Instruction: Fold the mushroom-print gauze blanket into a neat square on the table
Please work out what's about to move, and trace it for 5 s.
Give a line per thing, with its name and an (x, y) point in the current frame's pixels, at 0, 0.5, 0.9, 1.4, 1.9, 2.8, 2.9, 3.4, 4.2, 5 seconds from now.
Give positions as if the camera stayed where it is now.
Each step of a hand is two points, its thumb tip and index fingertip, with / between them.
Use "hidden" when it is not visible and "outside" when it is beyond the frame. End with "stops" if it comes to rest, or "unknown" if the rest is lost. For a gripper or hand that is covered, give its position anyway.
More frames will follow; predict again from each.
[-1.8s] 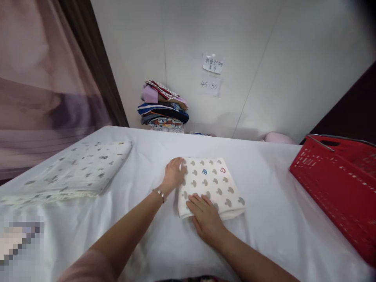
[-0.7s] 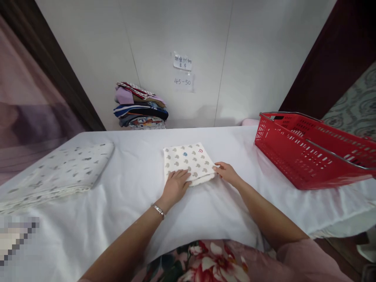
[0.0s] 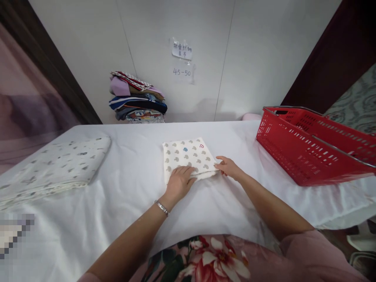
folded white mushroom-print gauze blanket: (188, 159) (188, 159) (188, 159) (188, 158) (188, 158) (189, 159) (188, 159) (189, 159) (188, 159) (177, 159)
left hand: (194, 177)/(195, 170) (198, 179)/(197, 169) (196, 175)/(197, 169) (194, 167)/(195, 166) (186, 169)/(191, 166) (178, 178)/(184, 177) (177, 178)/(182, 178) (187, 179)/(188, 173) (197, 181)/(197, 171) (150, 173)/(163, 165)
right hand: (216, 166)/(215, 158) (212, 173)/(206, 167) (210, 175)/(205, 166) (210, 163)/(207, 163) (208, 171)/(203, 164) (219, 169)/(210, 168) (218, 169)/(210, 169) (214, 173)/(206, 168) (211, 176)/(205, 175) (205, 179)/(200, 178)

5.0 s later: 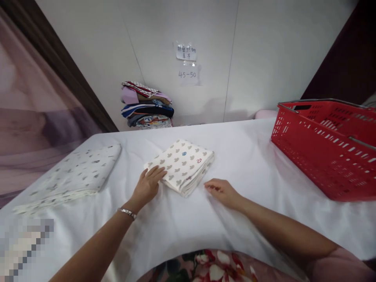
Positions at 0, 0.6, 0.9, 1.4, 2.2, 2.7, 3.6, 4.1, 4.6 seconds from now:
left hand: (154, 181)/(166, 172) (175, 197)/(182, 184) (165, 195)/(173, 182) (163, 200)/(167, 186) (174, 190)/(173, 184) (167, 191)/(176, 186) (174, 189)/(177, 187) (179, 183)/(178, 176) (183, 189)/(180, 177)
right hand: (209, 190)/(204, 189) (209, 154)/(208, 151) (211, 162)/(211, 161) (200, 177)/(196, 178) (189, 180)/(188, 182) (195, 180)/(190, 183) (200, 179)/(195, 180) (203, 178)/(197, 181) (189, 169)/(187, 161)

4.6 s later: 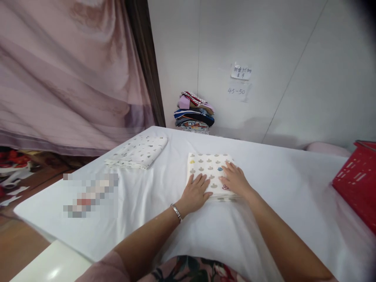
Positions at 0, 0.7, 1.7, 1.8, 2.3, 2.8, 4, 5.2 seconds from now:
left hand: (211, 194)/(211, 182) (196, 169)/(191, 173) (194, 164)/(192, 167) (194, 165)/(191, 167) (194, 155)/(192, 157) (195, 163)/(190, 163) (201, 167)/(199, 157) (197, 169)/(190, 162)

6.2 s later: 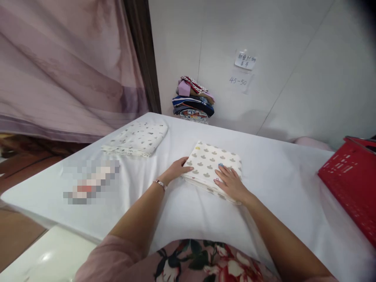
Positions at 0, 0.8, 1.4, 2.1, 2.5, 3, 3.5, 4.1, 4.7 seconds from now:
left hand: (193, 168)/(193, 159) (196, 178)/(199, 174) (196, 172)/(201, 173) (192, 176)/(199, 174) (200, 180)/(204, 178) (200, 179)/(203, 180) (199, 180)/(203, 180) (188, 169)/(189, 168) (191, 165)/(187, 162)
right hand: (216, 181)/(214, 172) (215, 186)/(211, 182) (218, 185)/(212, 181) (218, 187)/(210, 184) (215, 187)/(210, 183) (215, 185)/(210, 185) (205, 191)/(201, 177) (223, 202)/(218, 185) (235, 167)/(242, 161)

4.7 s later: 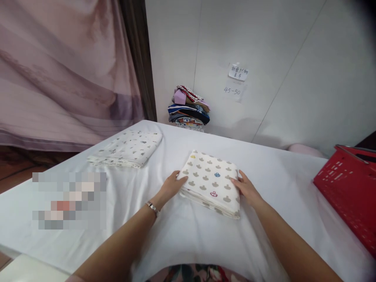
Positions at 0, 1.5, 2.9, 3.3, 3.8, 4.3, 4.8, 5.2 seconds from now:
folded white mushroom-print gauze blanket: (210, 181) (210, 173) stops
left hand: (186, 177)/(182, 173) (186, 178)/(190, 175) (185, 176)/(188, 176) (185, 171)/(188, 172) (181, 177)/(186, 176) (186, 175)/(189, 174) (189, 177)/(191, 175) (196, 171)/(194, 163)
right hand: (232, 178)/(238, 171) (206, 190)/(203, 189) (204, 186)/(202, 189) (206, 184)/(204, 186) (204, 189)/(203, 191) (201, 187)/(199, 185) (202, 189)/(196, 186) (200, 189)/(196, 185)

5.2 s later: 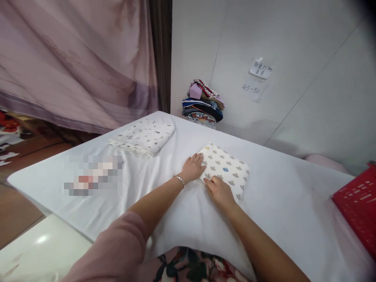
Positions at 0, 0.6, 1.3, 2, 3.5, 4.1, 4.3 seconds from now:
folded white mushroom-print gauze blanket: (220, 172) (222, 175) (220, 175) (220, 174) (227, 166) stops
left hand: (205, 166)/(204, 158) (204, 166)/(204, 158) (203, 167)/(204, 158) (203, 166)/(204, 158) (217, 176)/(218, 165) (215, 180)/(216, 168) (215, 181)/(216, 168)
right hand: (208, 184)/(204, 180) (203, 154)/(202, 147) (204, 154)/(206, 147) (238, 162)/(239, 161) (253, 188)/(249, 179) (256, 195)/(255, 186) (251, 194)/(252, 184)

